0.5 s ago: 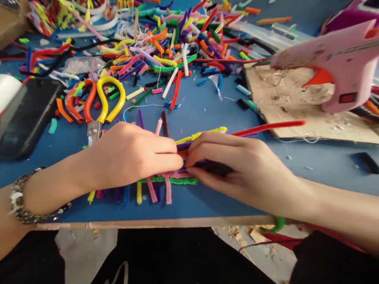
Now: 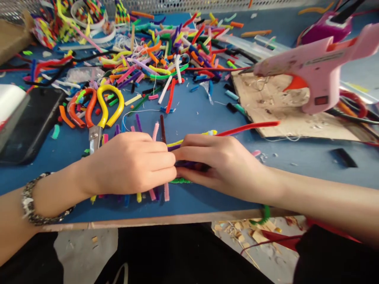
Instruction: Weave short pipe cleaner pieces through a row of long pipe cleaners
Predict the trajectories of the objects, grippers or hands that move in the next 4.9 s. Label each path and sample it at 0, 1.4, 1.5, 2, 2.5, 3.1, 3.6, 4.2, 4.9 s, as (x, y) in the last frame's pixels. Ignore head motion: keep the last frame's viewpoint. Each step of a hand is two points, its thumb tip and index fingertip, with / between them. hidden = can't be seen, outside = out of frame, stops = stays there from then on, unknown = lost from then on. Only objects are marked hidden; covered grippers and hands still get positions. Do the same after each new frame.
short dark brown pipe cleaner: (165, 145) (171, 166) (170, 166) (171, 161) (170, 161) (171, 160) (170, 160) (172, 161) (172, 164)
left hand: (173, 168)/(164, 171) (170, 162)/(175, 157) (167, 164)/(170, 162) (161, 166)/(171, 168) (162, 165)/(172, 164) (162, 166)/(169, 171) (161, 167)/(170, 169) (163, 171)/(170, 171) (170, 172)/(165, 170)
right hand: (175, 166)/(168, 165) (181, 161)/(176, 162) (183, 160)/(180, 164) (188, 166)/(182, 170) (190, 165)/(182, 172) (199, 164)/(193, 169) (201, 173)/(199, 182) (190, 204)/(197, 222) (183, 174)/(181, 176)

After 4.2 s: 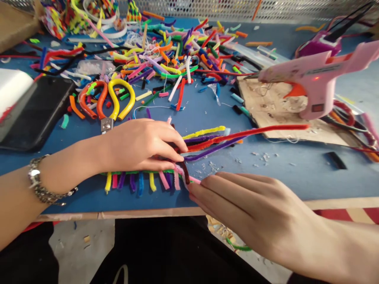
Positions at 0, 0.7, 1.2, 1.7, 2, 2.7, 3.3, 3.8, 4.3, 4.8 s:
left hand: (174, 164)/(180, 165) (180, 166)/(175, 164) (178, 165)/(176, 164) (178, 162)/(175, 162) (179, 171)/(176, 162) (180, 166)/(177, 162) (178, 164)/(178, 161) (180, 168)/(177, 163) (178, 168)/(176, 163) (173, 166)/(177, 162)
right hand: (203, 194)/(208, 213) (201, 164)/(194, 168) (210, 161)/(204, 169) (191, 164)/(187, 166) (200, 165)/(192, 168) (214, 189)/(202, 195) (193, 180)/(191, 191) (211, 174)/(204, 181) (206, 160)/(207, 175) (208, 173)/(194, 176)

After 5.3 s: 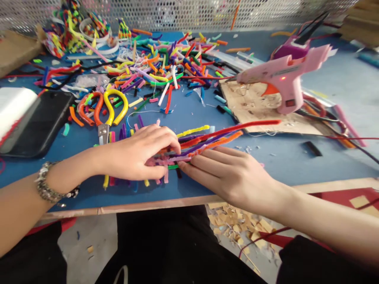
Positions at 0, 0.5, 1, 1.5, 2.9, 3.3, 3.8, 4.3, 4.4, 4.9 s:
woven multicolored pipe cleaner mat: (161, 154) (157, 152) (157, 153) (152, 152) (141, 152) (141, 152) (142, 150) (142, 151) (146, 152) (151, 150)
left hand: (165, 165)/(174, 155) (159, 168)/(164, 133) (161, 167)/(167, 135) (144, 168)/(147, 141) (125, 167)/(128, 142) (132, 167)/(128, 138) (135, 162)/(126, 146) (141, 165)/(131, 139) (150, 166)/(139, 136) (149, 160)/(140, 145)
right hand: (197, 169)/(186, 170) (197, 174)/(188, 175) (172, 166)/(168, 164) (167, 164)/(163, 160) (158, 158)/(146, 144) (151, 163)/(139, 140) (153, 163)/(143, 146) (153, 161)/(137, 142) (157, 159)/(140, 141) (161, 159)/(147, 144)

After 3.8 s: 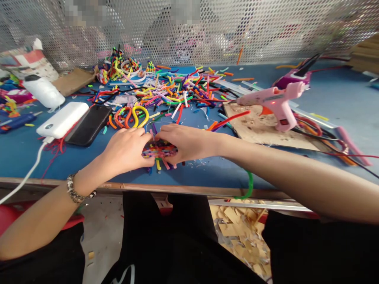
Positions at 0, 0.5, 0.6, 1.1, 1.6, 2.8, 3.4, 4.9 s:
woven multicolored pipe cleaner mat: (158, 148) (158, 149) (160, 149) (165, 148) (165, 148) (169, 149) (159, 150) (162, 149)
left hand: (151, 157)/(146, 144) (156, 159)/(150, 139) (163, 159)/(156, 138) (162, 157)/(156, 145) (164, 157)/(158, 141) (168, 157)/(165, 143) (163, 152)/(168, 139) (169, 154)/(165, 153)
right hand: (165, 159)/(158, 146) (165, 157)/(154, 141) (169, 155)/(157, 140) (171, 155)/(162, 143) (171, 155)/(163, 145) (181, 158)/(173, 145) (173, 159)/(169, 161) (161, 140)/(162, 143)

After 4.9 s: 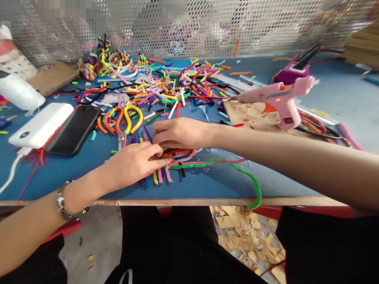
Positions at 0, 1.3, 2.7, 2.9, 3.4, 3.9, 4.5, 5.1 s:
left hand: (168, 164)/(164, 160) (156, 162)/(161, 148) (170, 142)/(165, 146) (171, 144)/(165, 146) (186, 165)/(180, 169) (182, 171)/(175, 174) (165, 173)/(175, 160) (168, 174)/(173, 163)
right hand: (159, 146)/(160, 149) (184, 168)/(171, 150) (186, 166)/(172, 143) stops

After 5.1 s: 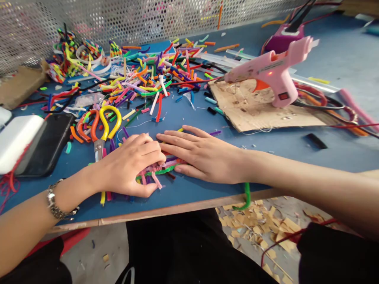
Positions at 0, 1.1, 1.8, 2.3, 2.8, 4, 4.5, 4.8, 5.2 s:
woven multicolored pipe cleaner mat: (147, 163) (146, 163) (144, 164) (139, 165) (143, 163) (149, 115) (143, 141) (146, 145) (146, 145)
short dark brown pipe cleaner: (162, 162) (162, 162) (162, 162) (162, 162) (159, 159) (169, 113) hidden hidden hidden
left hand: (154, 181)/(159, 167) (150, 186)/(160, 167) (154, 185)/(158, 162) (98, 190)/(100, 155) (100, 165)/(98, 140) (113, 115)/(108, 109) (141, 158)/(130, 145) (139, 153)/(132, 143) (142, 158)/(134, 141)

